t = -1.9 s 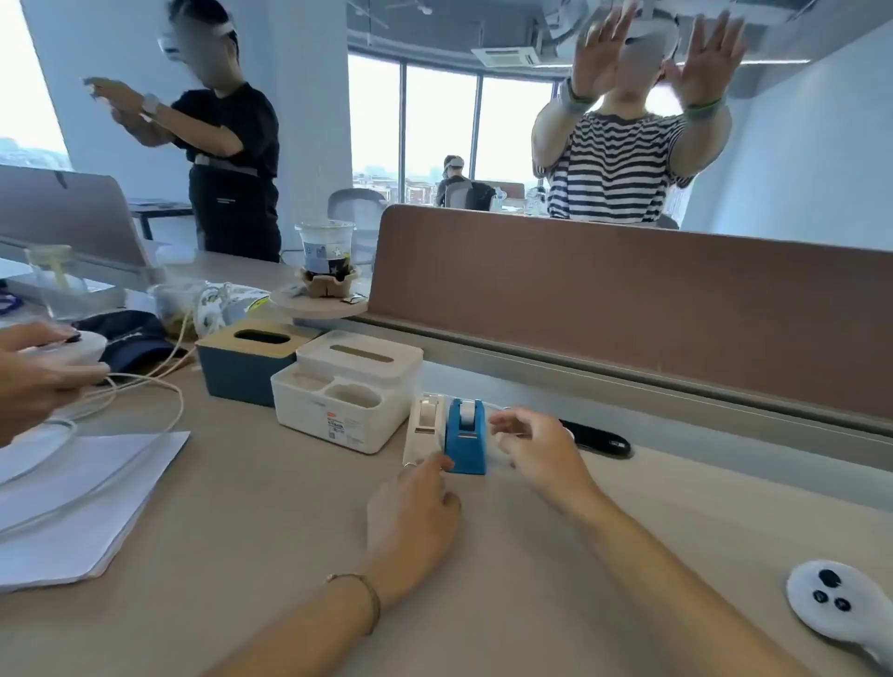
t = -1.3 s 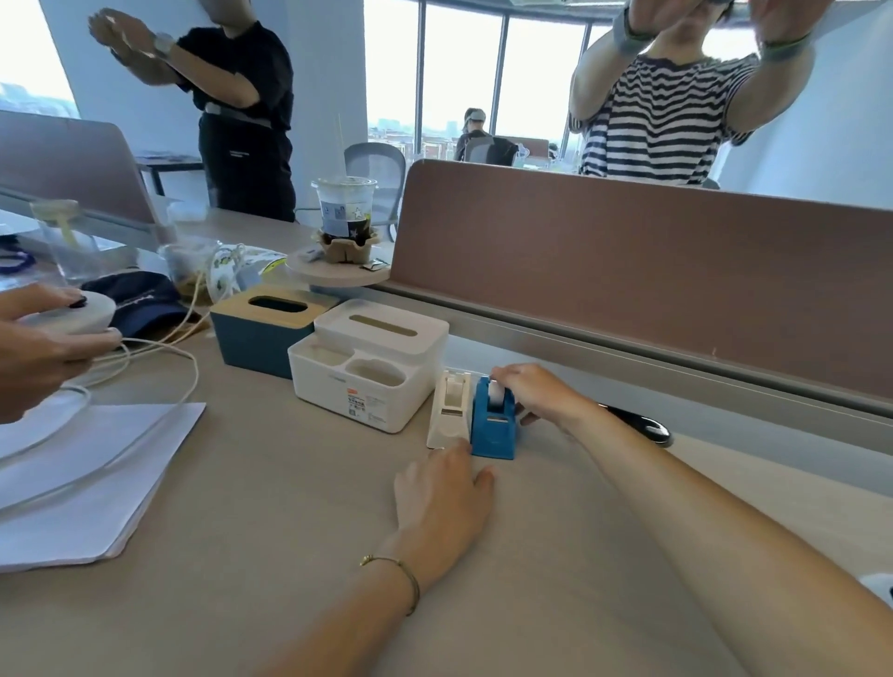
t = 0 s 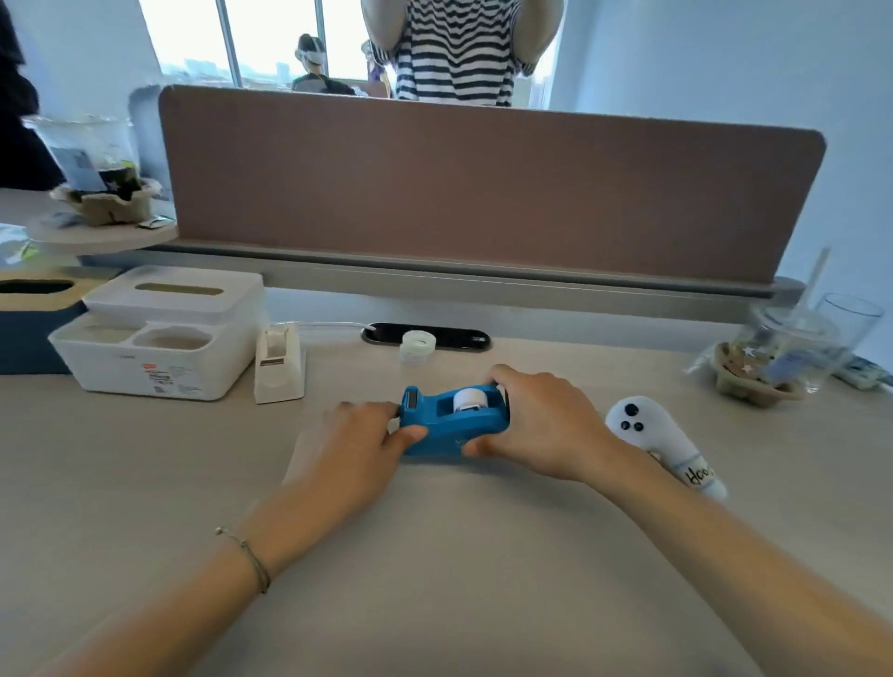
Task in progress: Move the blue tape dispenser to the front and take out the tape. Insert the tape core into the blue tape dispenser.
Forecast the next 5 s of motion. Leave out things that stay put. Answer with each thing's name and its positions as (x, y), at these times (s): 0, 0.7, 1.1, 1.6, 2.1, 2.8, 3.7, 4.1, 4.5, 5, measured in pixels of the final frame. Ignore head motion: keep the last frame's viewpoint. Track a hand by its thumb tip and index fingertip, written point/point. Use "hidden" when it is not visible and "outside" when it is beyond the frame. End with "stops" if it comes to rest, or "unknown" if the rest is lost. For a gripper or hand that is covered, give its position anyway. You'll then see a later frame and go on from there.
blue tape dispenser: (453, 423) (492, 472) stops
empty white tape ring: (470, 402) (511, 443) (514, 431) (518, 416) (522, 400) (384, 363) (398, 372) (380, 410) (380, 426) (381, 424)
small white plastic spindle core: hidden hidden hidden hidden (522, 404) (389, 366) (384, 377) (349, 378) (345, 389) (356, 386)
left hand: (419, 415)/(410, 406) (462, 471)/(454, 408) (479, 476)/(486, 431) (481, 477)/(481, 434) (497, 410)/(495, 382) (391, 365)/(390, 362) (380, 372)/(388, 364) (341, 367)/(352, 369) (339, 378)/(347, 378) (350, 379)/(356, 378)
right hand: (459, 446)/(481, 400) (506, 415)/(515, 427) (486, 416)/(514, 403) (490, 426)/(511, 409) (513, 373)/(512, 406) (384, 357)/(378, 352) (410, 367)/(396, 361) (391, 395)/(389, 397) (387, 420)/(392, 412) (410, 346)/(438, 327)

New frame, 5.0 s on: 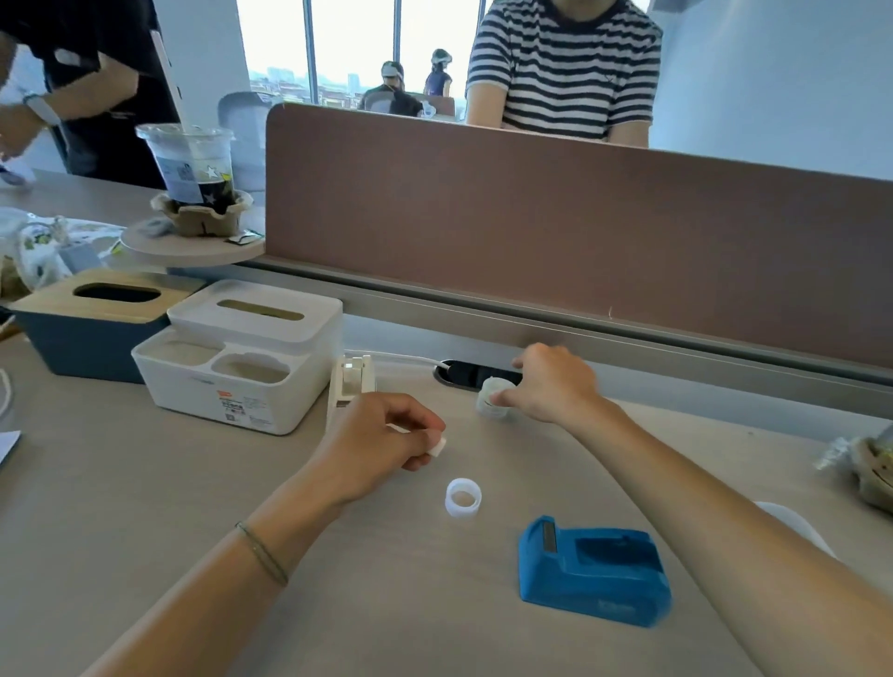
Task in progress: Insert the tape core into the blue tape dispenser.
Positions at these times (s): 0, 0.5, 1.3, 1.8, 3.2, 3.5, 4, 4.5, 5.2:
small white plastic spindle core: (437, 445) (442, 443) (582, 428) (585, 446) (584, 459) (584, 460) (585, 460) (583, 461) (573, 457)
full clear tape roll: (497, 392) (497, 390) (594, 433) (587, 450) (580, 460) (580, 462) (581, 463) (579, 464) (572, 458)
left hand: (430, 436)/(438, 437) (438, 434)/(446, 431) (578, 440)/(579, 397) (582, 456)/(578, 422) (584, 477)/(574, 449) (587, 481)/(576, 451) (581, 472)/(573, 445) (581, 472)/(576, 449) (564, 452)/(577, 443)
right hand: (489, 396)/(519, 376) (487, 402)/(504, 394) (592, 472)/(591, 408) (593, 477)/(577, 425) (603, 481)/(581, 442) (602, 484)/(580, 447) (604, 479)/(587, 447) (596, 476)/(588, 443) (610, 436)/(605, 443)

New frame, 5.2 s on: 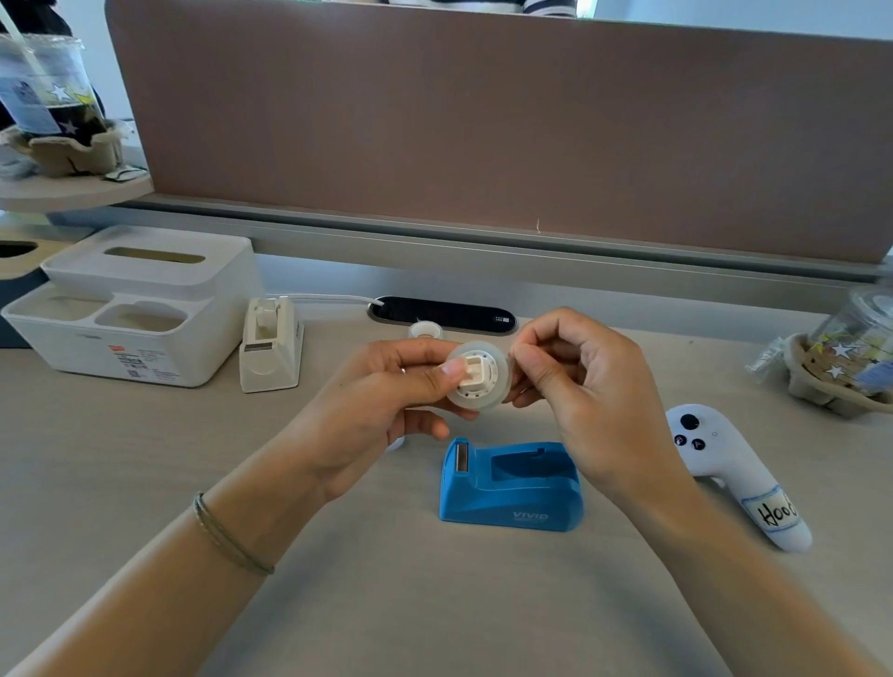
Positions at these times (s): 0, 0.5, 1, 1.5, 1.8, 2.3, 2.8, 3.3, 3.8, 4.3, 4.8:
small white plastic spindle core: (476, 374) (478, 361) (502, 354) (496, 386) (498, 389) (488, 395) (485, 403) (525, 411) (542, 468) stops
full clear tape roll: (479, 375) (478, 358) (504, 346) (497, 379) (499, 383) (489, 394) (486, 403) (525, 406) (541, 456) stops
left hand: (460, 368)/(484, 361) (463, 368)/(477, 349) (429, 325)/(465, 359) (457, 351)/(462, 403) (456, 361)/(460, 411) (447, 346)/(455, 398) (448, 350)/(458, 402) (480, 387)/(475, 433) (503, 416)/(484, 454) (511, 423)/(489, 453) (505, 431)/(487, 457)
right hand: (515, 349)/(507, 356) (504, 351)/(490, 338) (497, 365)/(505, 330) (492, 394)/(482, 358) (496, 391)/(489, 368) (474, 404)/(472, 372) (469, 409)/(466, 387) (520, 431)/(523, 392) (546, 459)/(527, 434) (550, 453)/(530, 433) (542, 441)/(534, 438)

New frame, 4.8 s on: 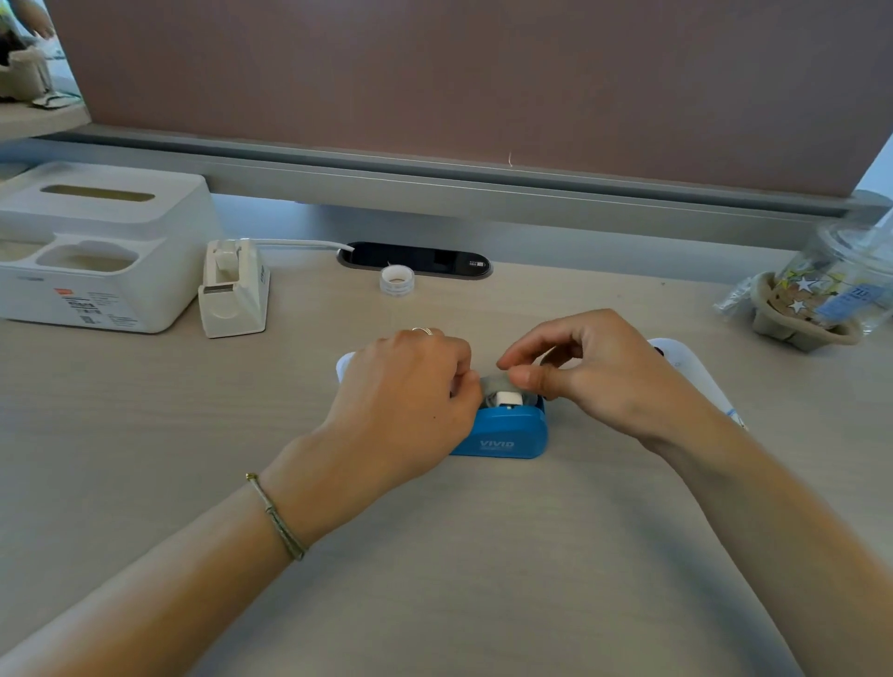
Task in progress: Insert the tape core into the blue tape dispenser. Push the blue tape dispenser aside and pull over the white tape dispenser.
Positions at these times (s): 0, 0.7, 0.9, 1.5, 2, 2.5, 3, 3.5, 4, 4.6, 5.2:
blue tape dispenser: (484, 424) (484, 424) (484, 424) (481, 421) (481, 420) (483, 420) (482, 421) (482, 421) (476, 416) (617, 280) (645, 305)
small white plastic spindle core: (509, 399) (508, 400) (508, 398) (508, 398) (505, 398) (505, 398) (504, 398) (504, 398) (503, 397) (662, 255) (684, 281)
full clear tape roll: (508, 388) (508, 389) (508, 389) (507, 388) (505, 389) (504, 390) (503, 389) (504, 388) (504, 388) (664, 248) (686, 276)
left hand: (471, 364)/(454, 389) (456, 356)/(445, 390) (456, 356)/(447, 389) (422, 351)/(418, 382) (411, 373)/(398, 403) (396, 374)/(385, 402) (397, 409)/(386, 405) (393, 410)/(398, 421) (440, 457)/(439, 391) (589, 297)/(585, 250) (628, 308)/(615, 278)
right hand: (509, 374)/(501, 370) (507, 383)/(508, 379) (512, 380)/(501, 372) (491, 433)/(476, 376) (491, 434)/(474, 384) (491, 433)/(473, 385) (490, 434)/(470, 385) (490, 433)/(471, 388) (492, 458)/(496, 393) (644, 305)/(661, 258) (679, 315)/(694, 290)

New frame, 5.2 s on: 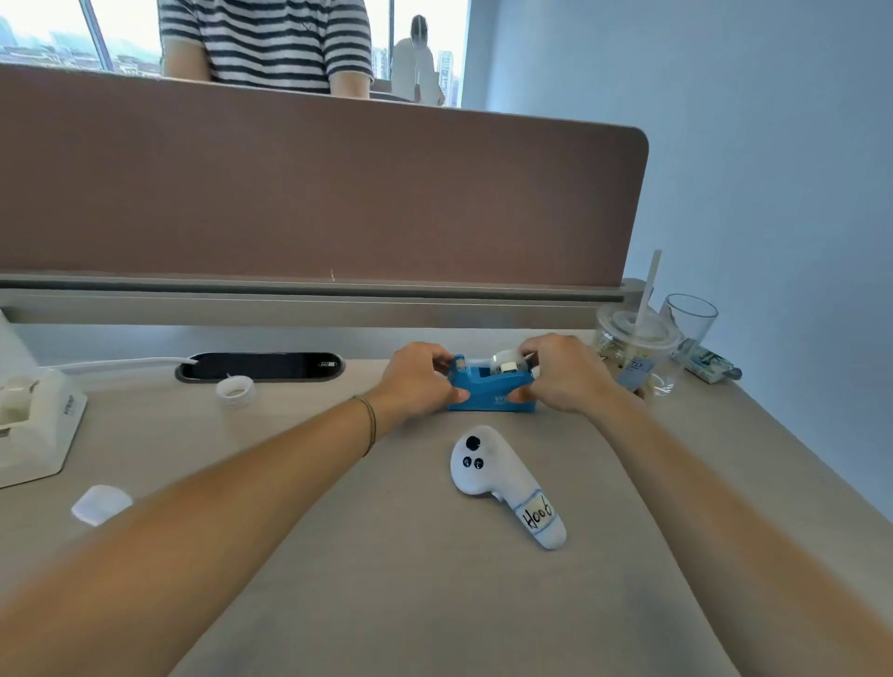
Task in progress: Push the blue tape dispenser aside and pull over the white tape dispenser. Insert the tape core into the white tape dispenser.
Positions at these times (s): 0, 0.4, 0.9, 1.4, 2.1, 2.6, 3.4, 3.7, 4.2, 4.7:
white tape dispenser: (33, 427) (33, 427) (33, 427) (37, 415) (29, 429) (228, 457) (304, 544) stops
translucent white tape roll: (236, 391) (236, 391) (236, 391) (236, 391) (236, 391) (236, 391) (236, 391) (236, 391) (232, 393) (242, 434)
thin clear tape roll: (14, 403) (14, 403) (14, 403) (14, 403) (5, 399) (241, 426) (321, 518) stops
small white plastic spindle core: hidden hidden hidden hidden hidden (238, 436) (321, 526) stops
left hand: (465, 395)/(455, 367) (449, 386)/(442, 348) (86, 402)/(92, 360) (55, 424)/(18, 443) outside (156, 513)/(162, 447) (225, 581)/(257, 497) (115, 433)/(131, 428) (103, 454)/(123, 459) (119, 438)/(142, 439)
right hand: (506, 398)/(517, 373) (506, 372)/(515, 318) (198, 391)/(177, 378) (92, 436)/(58, 436) (113, 418)/(85, 379) (248, 484)/(231, 417) (306, 547)/(323, 479) (301, 436)/(300, 421) (231, 405)/(221, 391) (259, 436)/(247, 432)

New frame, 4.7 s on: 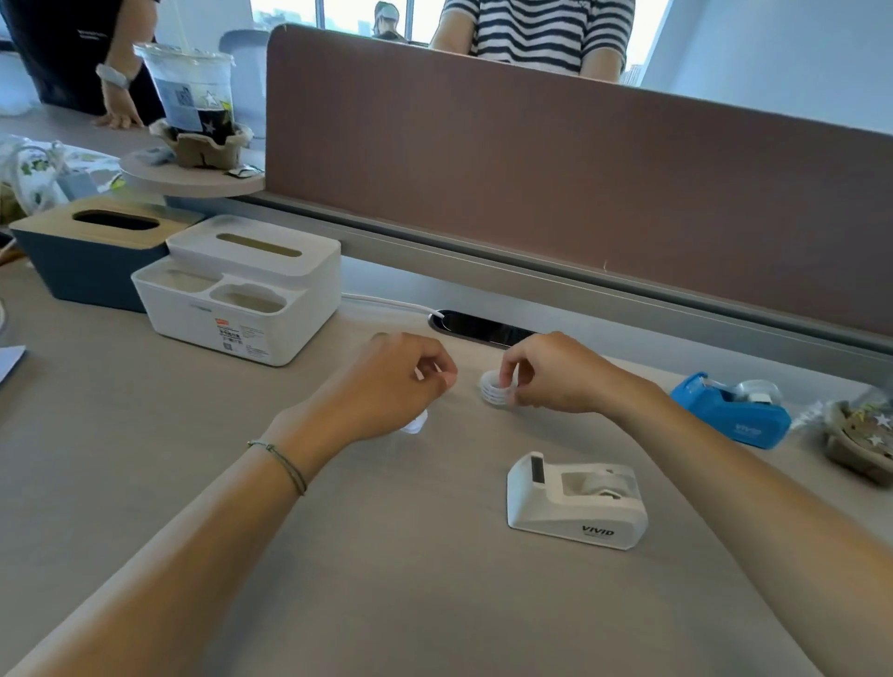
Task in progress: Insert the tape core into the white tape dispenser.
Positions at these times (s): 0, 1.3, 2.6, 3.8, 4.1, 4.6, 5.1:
translucent white tape roll: (498, 389) (529, 413) (529, 413) (530, 413) (548, 349) (546, 376) (530, 382)
thin clear tape roll: (606, 487) (620, 482) (594, 408) (593, 444) stops
small white plastic spindle core: (606, 494) (613, 484) (511, 380) (499, 373) (505, 370) hidden hidden
left hand: (452, 368)/(457, 373) (586, 523)/(588, 464) (510, 394)/(516, 370) (504, 350)/(504, 377) (509, 369)/(520, 356) (512, 331)/(499, 367) (505, 351)/(504, 369)
right hand: (517, 396)/(507, 389) (615, 482)/(626, 471) (588, 399)/(588, 394) (541, 419)/(540, 418) (552, 360)/(543, 365) (551, 362)/(533, 385) (536, 378)/(531, 394)

